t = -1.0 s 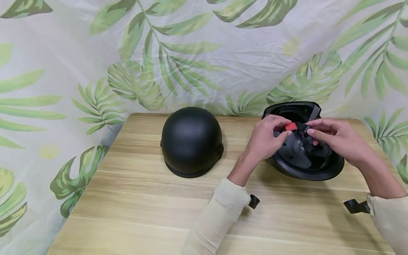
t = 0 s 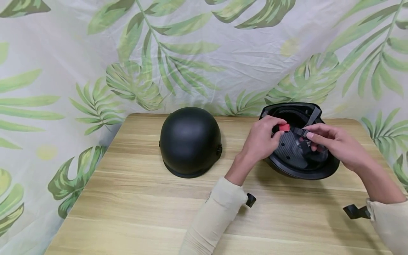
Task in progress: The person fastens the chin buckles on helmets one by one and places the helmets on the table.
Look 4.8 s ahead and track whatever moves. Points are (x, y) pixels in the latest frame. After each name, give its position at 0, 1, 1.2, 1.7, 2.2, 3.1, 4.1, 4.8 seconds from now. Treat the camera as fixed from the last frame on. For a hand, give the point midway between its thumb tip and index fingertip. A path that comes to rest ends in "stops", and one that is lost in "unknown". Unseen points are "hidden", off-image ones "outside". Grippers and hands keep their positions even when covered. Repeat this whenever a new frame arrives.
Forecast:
right hand: (296, 134) (293, 133) (293, 134) (292, 134) (291, 131) (289, 131) (289, 130) (282, 131)

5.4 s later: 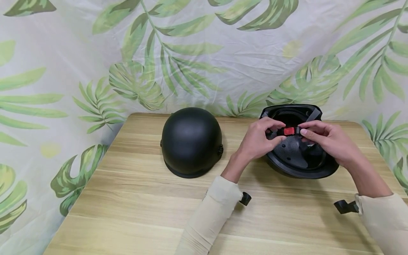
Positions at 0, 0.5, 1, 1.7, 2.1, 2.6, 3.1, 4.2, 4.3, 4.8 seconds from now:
black helmet with red chin buckle: (298, 142) (300, 143) (300, 143) (298, 142) (299, 143) (297, 142) (291, 140) (283, 139) stops
left hand: (276, 132) (274, 130) (263, 124) (254, 128) (254, 128) (255, 126) (254, 123) (252, 121) (252, 121) (255, 122)
right hand: (290, 130) (302, 127) (320, 130) (325, 136) (320, 139) (318, 139) (310, 143) (303, 148) stops

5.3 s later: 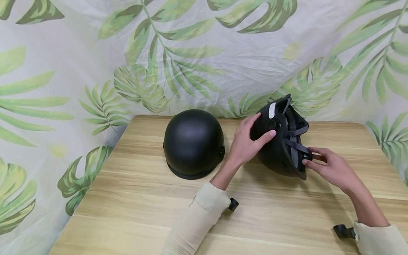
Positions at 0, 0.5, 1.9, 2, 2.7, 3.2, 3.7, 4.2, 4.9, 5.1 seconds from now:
black helmet with red chin buckle: (280, 138) (279, 138) (274, 139) (273, 139) (274, 139) (274, 139) (274, 139) (278, 138) (288, 138) (290, 139)
right hand: (296, 154) (293, 155) (298, 139) (297, 133) (279, 121) (279, 122) (279, 121) (289, 120) (312, 120) (315, 121)

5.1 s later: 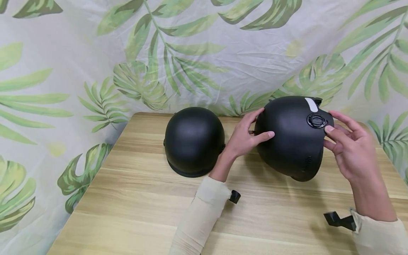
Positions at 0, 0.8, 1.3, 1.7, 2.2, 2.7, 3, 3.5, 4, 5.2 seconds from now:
black helmet with red chin buckle: (292, 137) (298, 139) (300, 139) (302, 139) (302, 138) (304, 140) (306, 141) (308, 142) (309, 143) (301, 152)
left hand: (260, 120) (263, 122) (264, 122) (263, 123) (265, 123) (266, 125) (267, 126) (268, 128) (270, 130) (273, 139)
right hand: (318, 120) (327, 122) (331, 126) (333, 124) (331, 124) (328, 127) (328, 127) (324, 130) (326, 131) (317, 136)

